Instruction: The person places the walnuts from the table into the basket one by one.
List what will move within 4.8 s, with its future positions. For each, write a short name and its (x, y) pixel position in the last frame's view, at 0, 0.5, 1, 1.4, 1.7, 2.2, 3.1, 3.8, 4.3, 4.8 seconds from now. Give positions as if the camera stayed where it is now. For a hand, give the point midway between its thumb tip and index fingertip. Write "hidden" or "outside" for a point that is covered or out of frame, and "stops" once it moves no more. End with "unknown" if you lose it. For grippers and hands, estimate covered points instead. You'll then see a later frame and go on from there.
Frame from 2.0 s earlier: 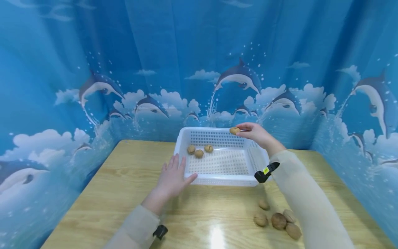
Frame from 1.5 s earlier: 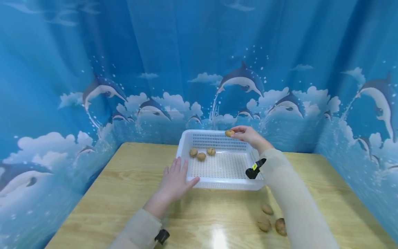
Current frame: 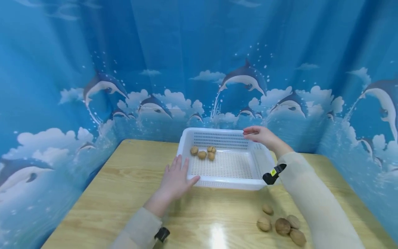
small pale oval walnut: (267, 210) (267, 210) (267, 210) (267, 210) (267, 210) (267, 208) (275, 202) (277, 192) (268, 181) (251, 162)
right hand: (243, 134) (263, 147) (276, 163) (284, 183) (278, 194) (267, 205) (275, 201) (277, 191) (267, 180) (250, 161)

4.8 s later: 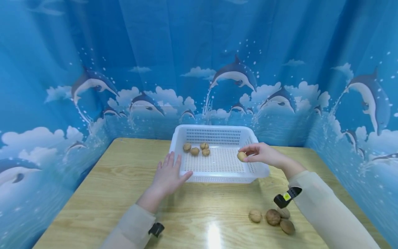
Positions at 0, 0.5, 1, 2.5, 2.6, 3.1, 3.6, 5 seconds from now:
small pale oval walnut: (242, 156) (232, 142) (226, 131) (214, 147) stops
right hand: (241, 156) (230, 142) (223, 131) (234, 131) (238, 134) (257, 150) (270, 170) (282, 209)

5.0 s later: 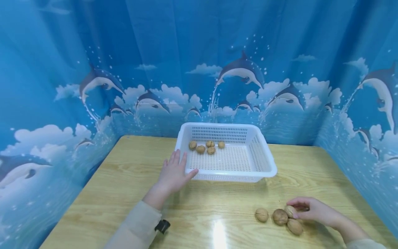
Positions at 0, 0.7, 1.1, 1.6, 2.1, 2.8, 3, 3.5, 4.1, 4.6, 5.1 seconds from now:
pale beige walnut: (290, 212) (288, 196) (282, 186) (265, 173) (251, 157) (233, 135) (230, 131) (225, 134) (221, 147) (221, 158) (221, 158)
right hand: (290, 209) (289, 193) (282, 184) (266, 169) (252, 154) (232, 133) (229, 130) (223, 134) (221, 146) (225, 134) (245, 142)

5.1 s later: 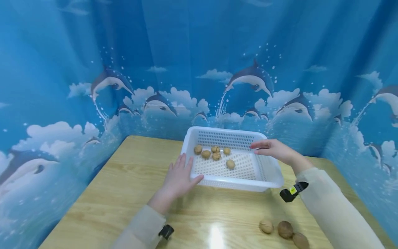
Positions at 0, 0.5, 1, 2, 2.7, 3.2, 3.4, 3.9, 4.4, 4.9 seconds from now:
large dark brown walnut: (285, 230) (285, 230) (285, 230) (285, 228) (287, 216) (284, 205) (282, 200) (276, 185) (266, 171) (256, 159)
right hand: (253, 149) (274, 167) (289, 192) (283, 226) (287, 213) (285, 203) (283, 198) (276, 183) (266, 168) (256, 156)

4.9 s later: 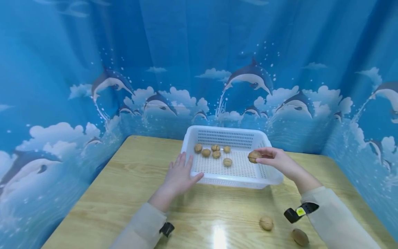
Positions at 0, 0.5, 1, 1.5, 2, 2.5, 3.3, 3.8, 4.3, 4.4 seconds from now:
large dark brown walnut: (254, 157) (246, 144) (239, 137) (241, 141) (237, 146) (239, 162) stops
right hand: (255, 154) (246, 141) (240, 135) (240, 139) (236, 146) (241, 134) (271, 157) (286, 180) (276, 212) (273, 216)

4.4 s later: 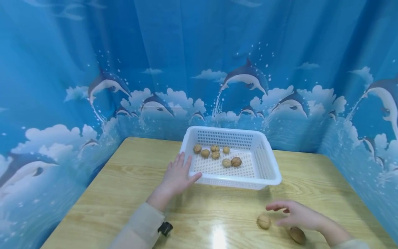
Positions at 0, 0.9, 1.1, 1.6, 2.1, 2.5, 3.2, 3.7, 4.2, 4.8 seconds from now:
round golden walnut: (264, 221) (265, 210) (268, 200) (265, 177) (258, 161) (252, 147) (245, 137) (241, 138) (237, 145) (228, 157)
right hand: (270, 214) (263, 210) (266, 199) (264, 176) (258, 158) (253, 144) (245, 135) (242, 136) (237, 145) (240, 140)

